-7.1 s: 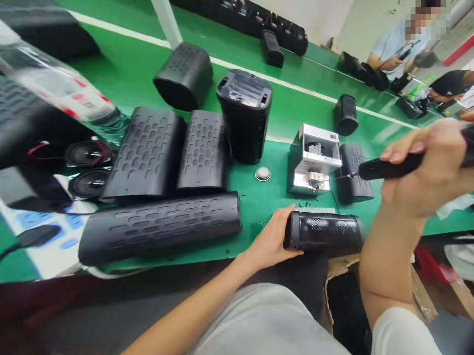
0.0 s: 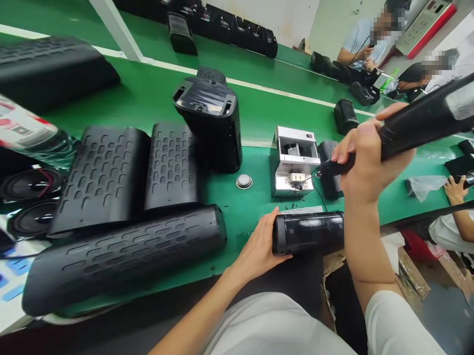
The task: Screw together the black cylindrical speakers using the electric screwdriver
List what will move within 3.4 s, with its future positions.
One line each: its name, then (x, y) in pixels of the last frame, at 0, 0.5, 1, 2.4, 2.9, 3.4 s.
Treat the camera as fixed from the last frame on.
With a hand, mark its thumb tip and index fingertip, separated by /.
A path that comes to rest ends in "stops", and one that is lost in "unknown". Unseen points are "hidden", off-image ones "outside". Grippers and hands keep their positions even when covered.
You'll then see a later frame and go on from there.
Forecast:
black electric screwdriver: hidden hidden (414, 155) (408, 188) (404, 165) (399, 128)
left hand: (287, 253)/(278, 207) (288, 254)/(279, 206) (286, 253)/(278, 207) (275, 251)/(277, 214) (283, 248)/(277, 213) (287, 252)/(282, 208)

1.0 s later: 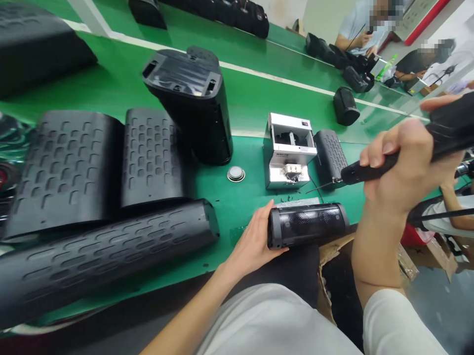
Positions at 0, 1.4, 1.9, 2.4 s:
black electric screwdriver: (422, 140) (408, 178) (408, 152) (407, 109)
left hand: (283, 246)/(273, 200) (272, 244)/(273, 207) (279, 241)/(273, 206) (284, 245)/(277, 201)
right hand: (404, 121)/(422, 107) (386, 173)/(404, 171) unknown

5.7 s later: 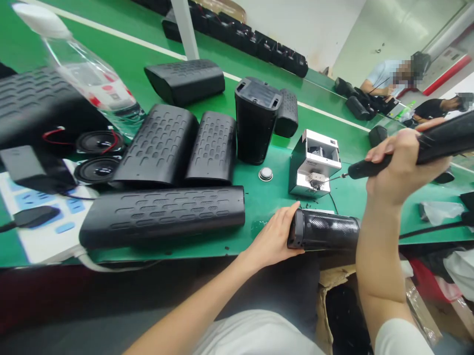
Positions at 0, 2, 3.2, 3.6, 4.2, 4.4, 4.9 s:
black electric screwdriver: (422, 148) hidden hidden hidden (399, 161) (405, 133) (402, 125)

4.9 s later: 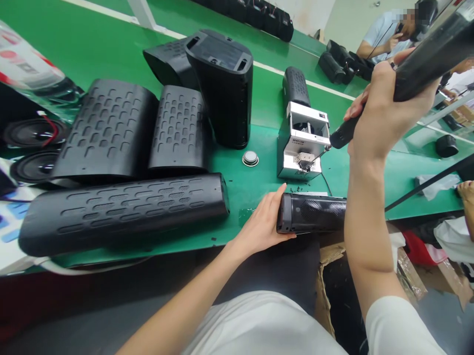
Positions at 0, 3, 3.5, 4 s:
black electric screwdriver: (404, 81) hidden hidden (443, 93)
left hand: (292, 233)/(287, 182) (295, 248)/(283, 184) (297, 243)/(288, 183) (293, 237)/(287, 183)

